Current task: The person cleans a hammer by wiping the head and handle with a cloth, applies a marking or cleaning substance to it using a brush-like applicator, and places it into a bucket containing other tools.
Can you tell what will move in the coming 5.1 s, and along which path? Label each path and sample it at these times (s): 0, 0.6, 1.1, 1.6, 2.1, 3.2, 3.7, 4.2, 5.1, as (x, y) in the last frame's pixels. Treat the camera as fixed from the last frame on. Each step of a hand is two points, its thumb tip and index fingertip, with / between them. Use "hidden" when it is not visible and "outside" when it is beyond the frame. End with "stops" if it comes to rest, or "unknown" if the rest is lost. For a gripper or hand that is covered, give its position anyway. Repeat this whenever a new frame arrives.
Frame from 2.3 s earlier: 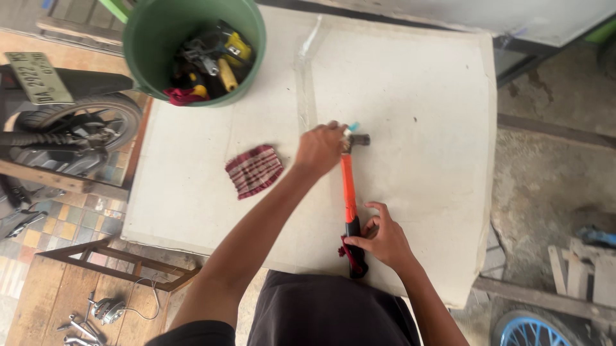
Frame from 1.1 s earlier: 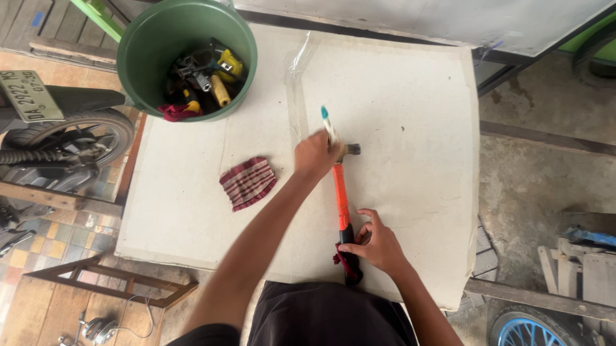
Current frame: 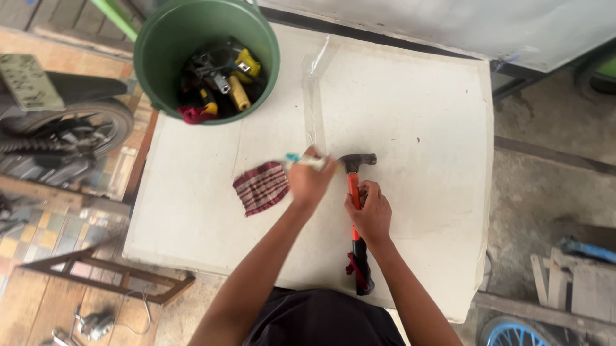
white paintbrush with teal tip: (312, 161) (304, 151) (293, 164) (293, 171) (312, 170) (317, 172) (326, 156) (297, 188) (393, 169)
claw hammer with orange and black handle: (356, 218) (344, 210) (339, 215) (341, 211) (347, 217) (346, 217) (339, 212) (335, 208) (335, 213)
left hand: (332, 158)/(322, 162) (321, 148)/(315, 145) (312, 156)/(306, 158) (307, 162)/(300, 163) (322, 161)/(315, 161) (324, 159)/(318, 161) (337, 147)/(329, 147) (313, 180)/(302, 178) (338, 213)/(342, 178)
right hand: (347, 195)/(361, 186) (340, 191)/(352, 178) (337, 192)/(351, 182) (341, 191)/(354, 180) (345, 194)/(357, 183) (344, 194)/(357, 183) (337, 190)/(352, 180) (319, 202)/(334, 181) (376, 160)/(377, 159)

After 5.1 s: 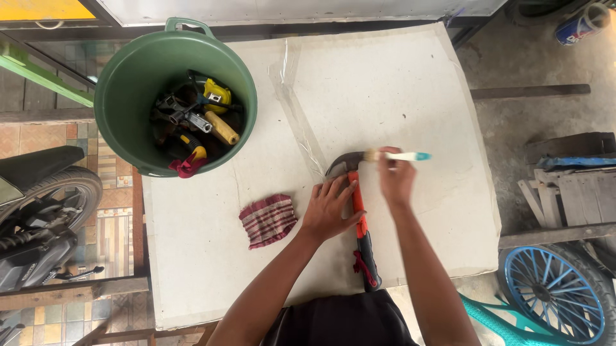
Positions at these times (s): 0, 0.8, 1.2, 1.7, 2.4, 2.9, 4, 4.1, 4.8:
white paintbrush with teal tip: (398, 156) (392, 153) (419, 157) (417, 147) (395, 146) (412, 143) (398, 209) (402, 181) (405, 264)
left hand: (362, 215)/(354, 180) (365, 209)/(355, 182) (364, 206)/(354, 179) (363, 206)/(354, 177) (360, 204)/(352, 174) (359, 202)/(352, 170) (356, 203)/(351, 171) (357, 202)/(352, 172) (355, 197)/(347, 168)
right hand: (380, 153)/(380, 150) (375, 151)/(368, 154) (405, 152)/(396, 157) (400, 143)/(392, 148) (384, 148)/(380, 153) (398, 140)/(389, 148) (385, 211)/(379, 205) (385, 182)/(379, 179) (390, 262)/(384, 263)

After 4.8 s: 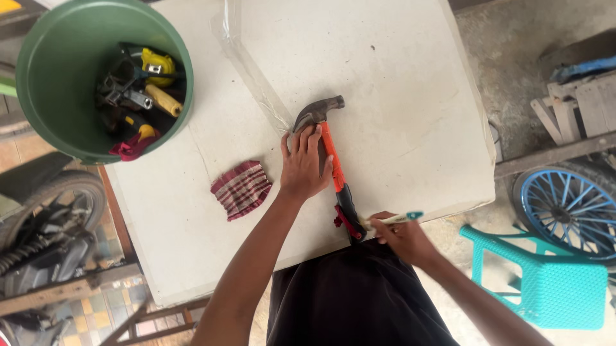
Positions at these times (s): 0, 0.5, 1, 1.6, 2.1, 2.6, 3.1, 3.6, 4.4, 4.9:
white paintbrush with teal tip: (391, 220) (374, 139) (366, 130) (363, 127) (373, 183) (383, 215) (364, 142) (345, 168) (306, 146) (304, 145)
left hand: (330, 158)/(317, 128) (334, 159)/(322, 127) (331, 159)/(318, 126) (333, 158)/(320, 125) (331, 157)/(318, 125) (331, 158)/(319, 126) (333, 158)/(309, 135) (345, 182)/(330, 168) (309, 133)/(301, 126) (309, 140)/(299, 126)
right hand: (374, 220)/(370, 221) (350, 139)/(347, 147) (345, 130)/(340, 137) (343, 126)/(343, 133) (352, 185)/(350, 186) (368, 224)/(365, 222) (346, 145)/(346, 147) (340, 175)/(340, 167) (342, 131)/(319, 100) (339, 136)/(319, 100)

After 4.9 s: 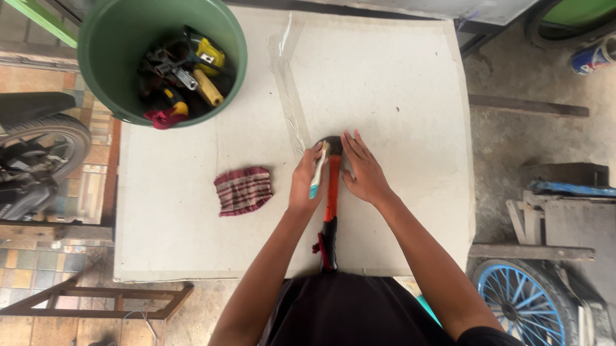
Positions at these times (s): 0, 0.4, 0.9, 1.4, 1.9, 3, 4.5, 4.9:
white paintbrush with teal tip: (319, 170) (302, 195) (317, 247) (328, 287) (332, 257) (332, 246) (195, 149) (193, 147)
maroon plaid cloth: (244, 190) (244, 190) (244, 190) (244, 190) (244, 190) (244, 190) (244, 190) (274, 206)
claw hammer with orange and black handle: (332, 201) (331, 200) (338, 199) (339, 199) (341, 195) (343, 201) (335, 188) (330, 189)
left hand: (324, 166)/(320, 152) (314, 192)/(312, 185) (327, 244)/(324, 237) (334, 290)/(331, 273) (338, 242)/(334, 238) (339, 239)/(332, 236) (217, 161)/(203, 168) (266, 228)/(266, 221)
right hand: (349, 172)/(343, 134) (345, 171)/(340, 133) (345, 168)/(340, 132) (346, 166)/(337, 133) (343, 159)/(337, 129) (359, 267)/(362, 239) (324, 220)/(344, 199) (315, 213)/(336, 198)

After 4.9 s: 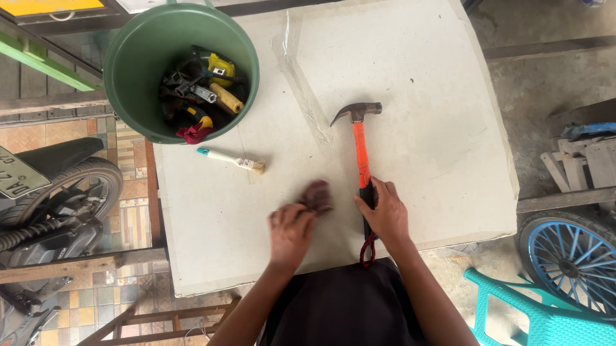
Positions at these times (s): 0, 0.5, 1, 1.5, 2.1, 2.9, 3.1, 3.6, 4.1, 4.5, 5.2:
maroon plaid cloth: (316, 198) (374, 210) (363, 181) (366, 204) (367, 200) (358, 175) (358, 172) (361, 163) (360, 151) (366, 166) (363, 169)
left hand: (312, 221)/(312, 214) (370, 244)/(370, 221) (363, 219)/(359, 190) (366, 235)/(362, 211) (367, 234)/(361, 206) (363, 203)/(354, 177) (363, 205)/(358, 180) (363, 194)/(358, 169) (358, 185)/(354, 161) (365, 199)/(362, 175) (368, 210)/(359, 181)
right hand: (356, 197)/(373, 177) (379, 211)/(395, 187) (370, 209)/(368, 183) (382, 232)/(372, 207) (386, 233)/(375, 208) (368, 207)/(364, 180) (370, 208)/(366, 182) (373, 197)/(367, 178) (369, 202)/(361, 179) (371, 202)/(370, 178) (366, 207)/(366, 176)

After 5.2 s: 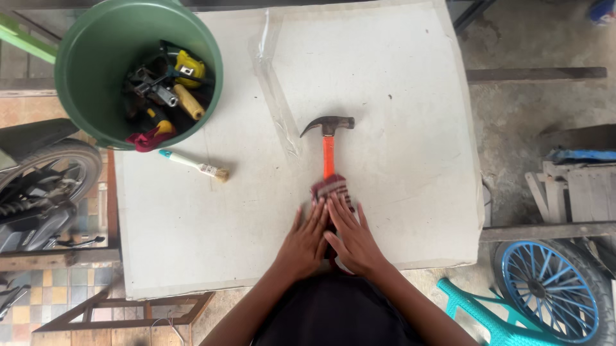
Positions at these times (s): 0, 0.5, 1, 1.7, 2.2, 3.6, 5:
maroon plaid cloth: (331, 192) (331, 142) (332, 135) (332, 140) (330, 170) (326, 152) (324, 206)
claw hammer with orange and black handle: (329, 184) (329, 184) (326, 195) (325, 198) (327, 193) (322, 192) (329, 193)
left hand: (330, 235)/(326, 204) (329, 185)/(328, 157) (334, 176)/(331, 148) (336, 186)/(332, 157) (336, 217)/(331, 190) (333, 198)/(327, 168) (341, 241)/(322, 214)
right hand: (328, 233)/(334, 200) (318, 174)/(329, 149) (322, 156)/(331, 131) (323, 156)/(332, 130) (325, 187)/(331, 160) (321, 164)/(330, 137) (333, 218)/(335, 195)

